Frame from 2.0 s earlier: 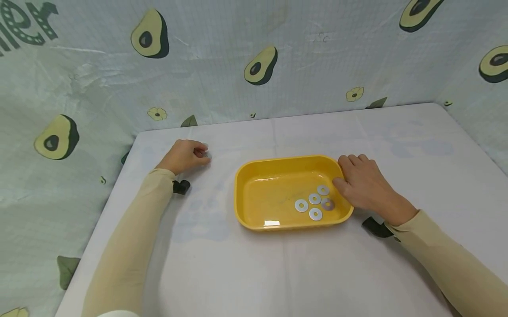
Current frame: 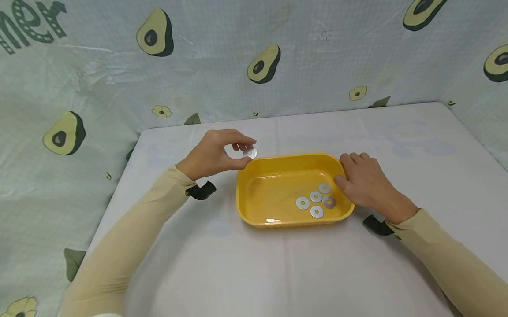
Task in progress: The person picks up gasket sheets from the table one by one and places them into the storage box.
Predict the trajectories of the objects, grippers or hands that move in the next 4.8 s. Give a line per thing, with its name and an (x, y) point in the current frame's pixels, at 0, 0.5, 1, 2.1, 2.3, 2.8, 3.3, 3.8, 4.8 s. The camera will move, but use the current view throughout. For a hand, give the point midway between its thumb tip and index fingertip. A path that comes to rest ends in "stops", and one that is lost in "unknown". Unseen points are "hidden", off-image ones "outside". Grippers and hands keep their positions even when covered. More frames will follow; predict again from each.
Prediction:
silver metal washer gasket: (250, 152) (265, 168) (277, 183) (291, 210) stops
left hand: (249, 153) (263, 168) (275, 183) (290, 211) (291, 213) (289, 215) (291, 212) (289, 212) (243, 148)

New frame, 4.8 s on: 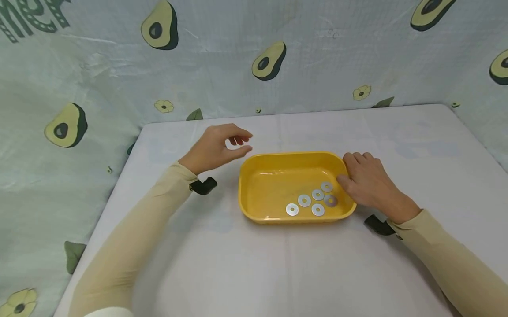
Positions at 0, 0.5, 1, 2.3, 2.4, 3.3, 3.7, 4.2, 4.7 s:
silver metal washer gasket: (210, 140) (210, 140) hidden (208, 140) (208, 140) (206, 143) (209, 141) (232, 138) (257, 155)
left hand: (247, 145) (216, 123) (209, 132) (209, 141) (209, 141) (206, 142) (210, 139) (233, 138) (258, 155)

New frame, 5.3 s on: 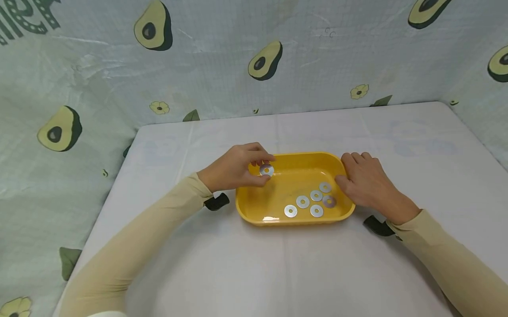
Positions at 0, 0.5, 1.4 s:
silver metal washer gasket: (267, 171) (275, 179) (278, 189)
left hand: (268, 170) (276, 178) (280, 190)

